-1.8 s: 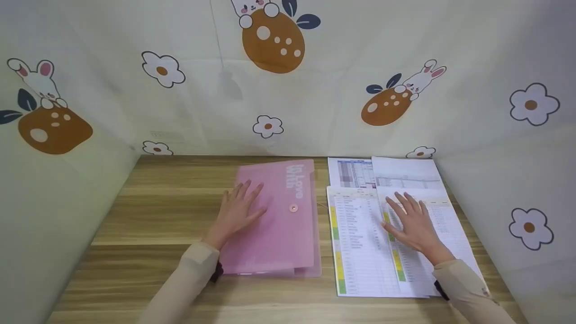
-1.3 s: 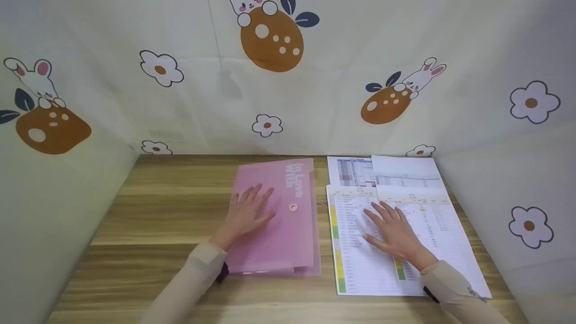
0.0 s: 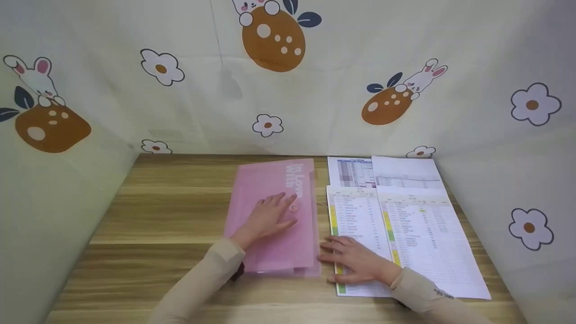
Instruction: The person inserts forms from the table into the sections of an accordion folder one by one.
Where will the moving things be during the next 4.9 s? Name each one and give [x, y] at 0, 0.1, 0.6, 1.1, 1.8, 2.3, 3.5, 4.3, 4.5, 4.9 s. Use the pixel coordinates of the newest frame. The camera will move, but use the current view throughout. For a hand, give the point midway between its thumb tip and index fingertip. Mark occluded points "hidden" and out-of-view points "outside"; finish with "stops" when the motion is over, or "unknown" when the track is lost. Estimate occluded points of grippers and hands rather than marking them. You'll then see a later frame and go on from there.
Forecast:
left hand: [292, 209] [295, 210] [307, 211] [313, 211] [311, 208] [311, 206] [307, 199] [306, 194] [304, 191] [299, 187]

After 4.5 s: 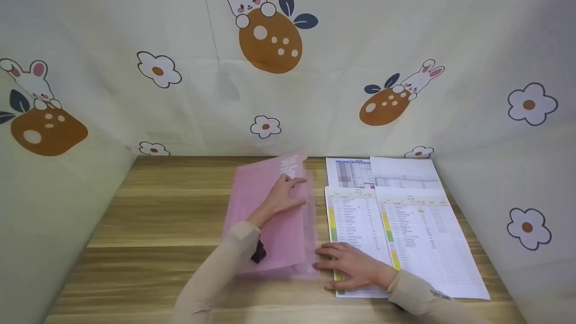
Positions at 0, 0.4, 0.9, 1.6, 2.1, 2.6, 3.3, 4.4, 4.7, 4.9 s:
right hand: [317, 279] [317, 279] [317, 279] [326, 260] [352, 232] [370, 222] [395, 215] [433, 219] [437, 223] [439, 226]

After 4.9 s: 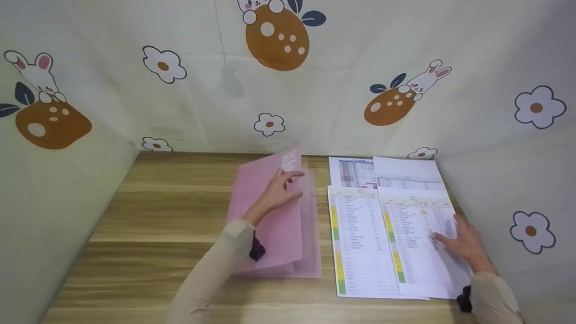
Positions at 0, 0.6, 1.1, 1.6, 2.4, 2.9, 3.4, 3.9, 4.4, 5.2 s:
printed form with yellow-green margin: [429, 239] [428, 240] [426, 237] [424, 234] [417, 216] [410, 208] [399, 206] [384, 207] [374, 200] [350, 201]
right hand: [442, 227] [458, 230] [459, 225] [456, 224] [448, 208] [442, 204] [430, 201] [414, 201] [403, 197] [381, 201]

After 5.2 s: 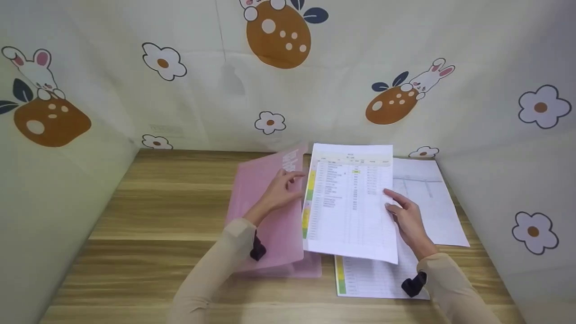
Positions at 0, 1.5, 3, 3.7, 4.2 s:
printed form with yellow-green margin: [351, 201] [316, 208] [310, 210] [310, 210] [306, 217]
right hand: [382, 200] [341, 202] [330, 222] [314, 221] [303, 223]

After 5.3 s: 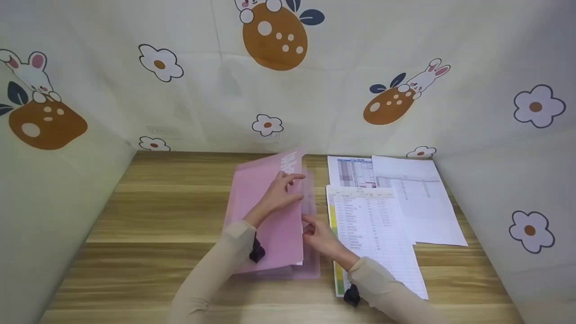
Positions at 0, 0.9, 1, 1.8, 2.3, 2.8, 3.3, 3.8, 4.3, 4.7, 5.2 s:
printed form with yellow-green margin: [370, 239] [370, 239] [370, 239] [370, 239] [370, 239] [370, 239] [371, 239] [371, 238] [371, 233] [372, 226] [373, 213]
right hand: [295, 227] [325, 219] [329, 219] [364, 217] [384, 218] [397, 220] [397, 223] [394, 227] [395, 220] [399, 214] [403, 204]

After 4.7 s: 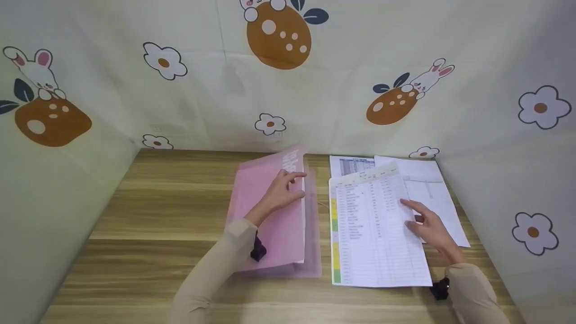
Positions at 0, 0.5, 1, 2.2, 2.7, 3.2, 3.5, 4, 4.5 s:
printed form with yellow-green margin: [374, 226] [376, 213] [380, 195] [362, 198] [354, 207] [340, 213] [333, 215] stops
right hand: [401, 215] [405, 204] [413, 196] [393, 202] [382, 209] [369, 213] [363, 212] [358, 205] [358, 206]

